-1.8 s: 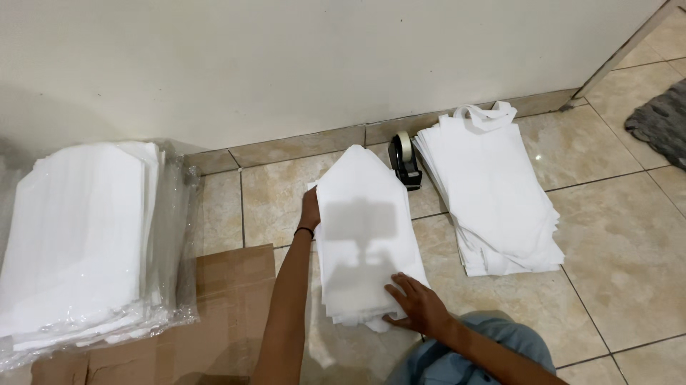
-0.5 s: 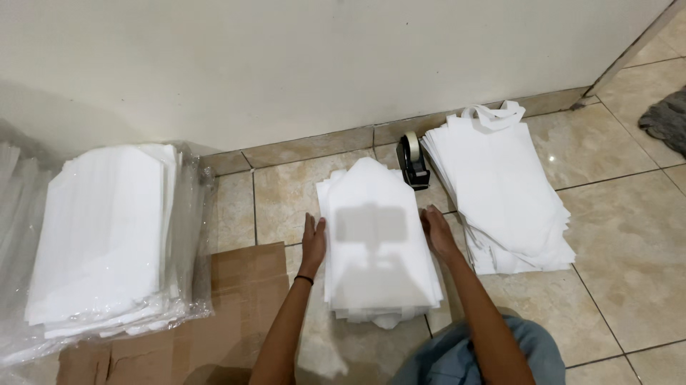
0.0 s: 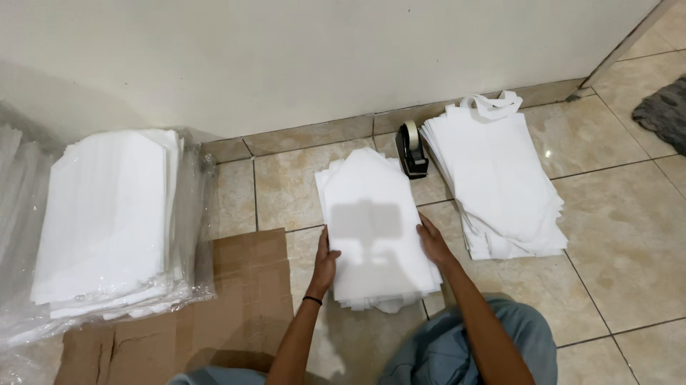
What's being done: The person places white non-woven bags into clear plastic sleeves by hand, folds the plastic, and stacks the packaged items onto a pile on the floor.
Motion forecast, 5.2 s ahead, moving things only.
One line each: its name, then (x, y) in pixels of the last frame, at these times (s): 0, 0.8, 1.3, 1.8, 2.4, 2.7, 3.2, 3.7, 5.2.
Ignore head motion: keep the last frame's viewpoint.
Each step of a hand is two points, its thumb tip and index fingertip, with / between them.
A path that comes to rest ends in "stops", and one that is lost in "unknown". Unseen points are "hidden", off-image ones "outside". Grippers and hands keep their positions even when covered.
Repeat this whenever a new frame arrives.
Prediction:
stack of white non-woven bags: (375, 230) (374, 229) (373, 231) (372, 232) (372, 231) (369, 231) (333, 227) (330, 228) hidden
left hand: (339, 254)/(325, 227) (339, 238)/(320, 224) (342, 234)/(318, 225) (333, 239)/(321, 223) (336, 232)/(317, 219) (334, 235)/(316, 219) (299, 235)/(280, 220) (288, 233)/(275, 219) (347, 215)/(345, 201)
right hand: (417, 224)/(416, 212) (418, 227)/(417, 215) (415, 224)/(417, 219) (413, 226)/(416, 206) (415, 226)/(415, 210) (411, 226)/(413, 210) (374, 219)/(376, 204) (377, 212)/(381, 204) (348, 223)/(350, 226)

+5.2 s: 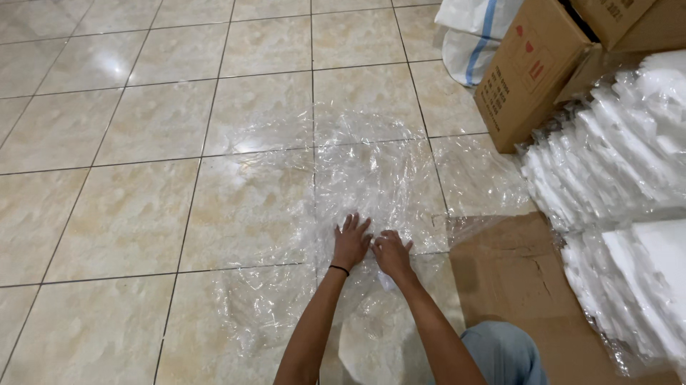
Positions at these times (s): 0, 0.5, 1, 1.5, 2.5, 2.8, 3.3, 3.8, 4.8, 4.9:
clear plastic sleeve: (413, 184) (401, 195) (347, 191) (402, 188) (292, 211) (306, 227) (313, 245) (315, 241) (312, 252) (312, 253)
left hand: (371, 236)/(370, 220) (398, 296)/(364, 228) (251, 270)/(266, 248) (229, 290)/(237, 285) (317, 299)/(299, 305) (292, 308)/(283, 317) (320, 308)/(310, 315) (301, 302)/(302, 307) (344, 321)/(347, 319) (343, 321)/(346, 319)
right hand: (371, 244)/(373, 248) (376, 210)/(364, 227) (344, 218)/(391, 200) (402, 192)/(405, 205) (325, 303)/(361, 218) (359, 275)/(357, 253) (342, 311)/(383, 269) (361, 307)/(375, 291) (359, 337)/(365, 307) (360, 339)/(365, 311)

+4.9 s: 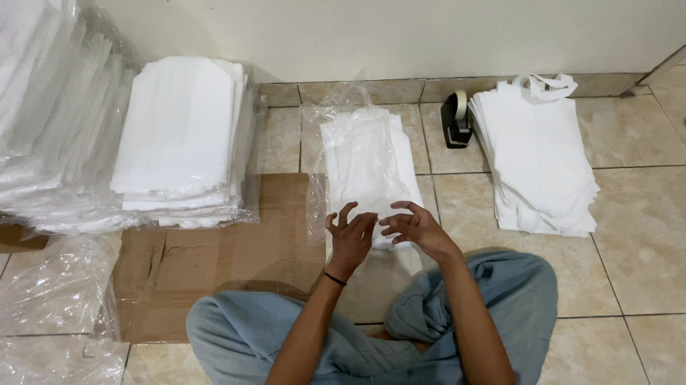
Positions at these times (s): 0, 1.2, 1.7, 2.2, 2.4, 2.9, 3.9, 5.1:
left hand: (373, 219)/(376, 217) (367, 232)/(370, 224) (336, 234)/(336, 209) (349, 223)/(351, 219) (357, 224)/(360, 214) (352, 213)/(352, 217) (371, 224)/(373, 228) (371, 234)/(363, 238)
right hand: (390, 224)/(393, 208) (388, 225)/(391, 226) (395, 219)/(393, 204) (366, 227)/(370, 218) (368, 227)/(370, 226) (371, 236)/(373, 237) (378, 229)/(383, 240) (380, 228)/(383, 237)

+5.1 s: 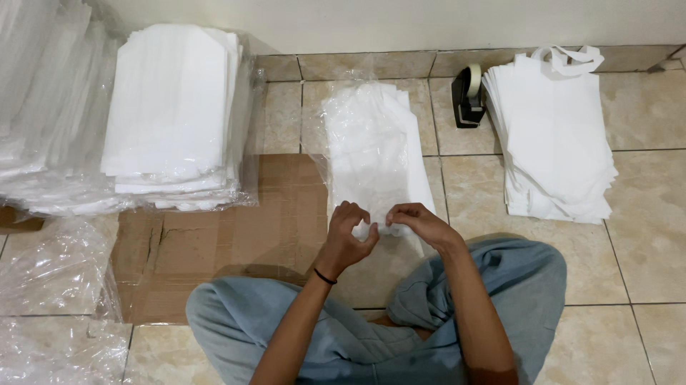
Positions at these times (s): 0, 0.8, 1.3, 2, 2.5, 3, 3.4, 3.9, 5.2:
clear plastic sleeve: (367, 148) (366, 134) (362, 133) (360, 131) (354, 130) (359, 130) (354, 131) (350, 133) (350, 135)
left hand: (376, 222)/(367, 226) (374, 201)/(372, 196) (362, 198)/(362, 194) (366, 200)/(365, 195) (365, 198)/(364, 194) (361, 195)/(355, 200) (372, 198)/(358, 203) (369, 197)/(349, 213) (369, 203)/(357, 211)
right hand: (385, 215)/(388, 225) (376, 219)/(386, 221) (373, 204)/(380, 207) (379, 199)/(376, 201) (377, 196)/(375, 194) (370, 206)/(372, 200) (375, 210)/(377, 202) (371, 209)/(371, 211) (375, 214)/(376, 213)

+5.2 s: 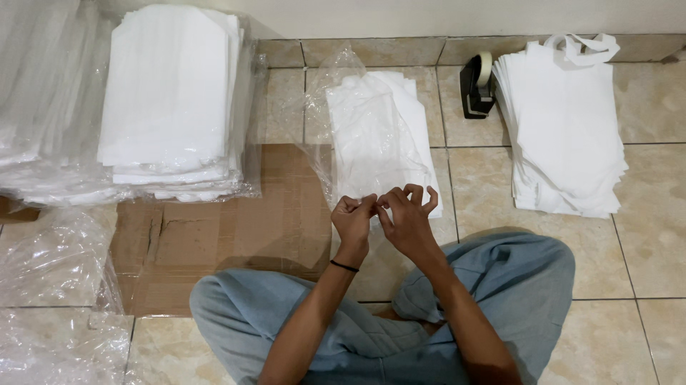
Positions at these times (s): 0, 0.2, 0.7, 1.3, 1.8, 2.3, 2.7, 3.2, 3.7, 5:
clear plastic sleeve: (355, 126) (355, 127) (349, 125) (363, 134) (376, 147) (366, 147) (364, 138) (377, 139) (363, 137) (307, 132)
left hand: (374, 196)/(361, 204) (369, 197)/(357, 206) (357, 185)/(345, 201) (360, 178)/(346, 155) (345, 176)/(344, 145) (339, 181)/(331, 149) (350, 216)/(330, 173) (312, 207)/(297, 196) (301, 214)/(302, 207) (280, 206)/(290, 193)
right hand: (380, 208)/(381, 207) (376, 207)/(378, 207) (367, 212)/(368, 213) (396, 213)/(395, 208) (400, 251)/(391, 243) (404, 243)/(406, 222) (423, 172)/(416, 165) (448, 191)/(446, 179) (422, 185)/(424, 159) (380, 189)/(382, 166)

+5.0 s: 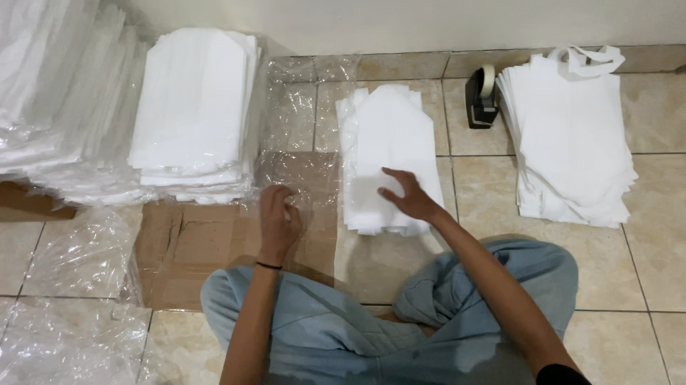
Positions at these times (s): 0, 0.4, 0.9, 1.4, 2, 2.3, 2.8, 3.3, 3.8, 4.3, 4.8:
stack of white non-woven bags: (390, 159) (390, 159) (391, 159) (396, 169) (407, 173) (411, 171) (444, 106) (485, 106) (474, 120) (481, 120) (399, 175)
clear plastic sleeve: (305, 134) (324, 124) (324, 124) (324, 124) (324, 124) (324, 124) (324, 124) (324, 124) (324, 124) (316, 152) (315, 145)
left hand: (285, 205)/(295, 193) (384, 171)/(372, 155) (364, 172)/(343, 165) (363, 174)/(350, 174) (374, 162)/(362, 168) (396, 162)/(373, 161) (431, 128)/(404, 115) (449, 130)/(447, 104) (421, 156)/(410, 126) (332, 214)/(324, 169) (336, 188)/(341, 188)
right hand: (380, 191)/(384, 170) (426, 168)/(444, 161) (412, 161)/(427, 162) (431, 172)/(436, 179) (434, 170)/(434, 181) (435, 169)/(449, 175) (452, 140)/(457, 127) (428, 158)/(467, 124) (434, 152)/(465, 123) (460, 153)/(484, 126) (409, 222)/(404, 178)

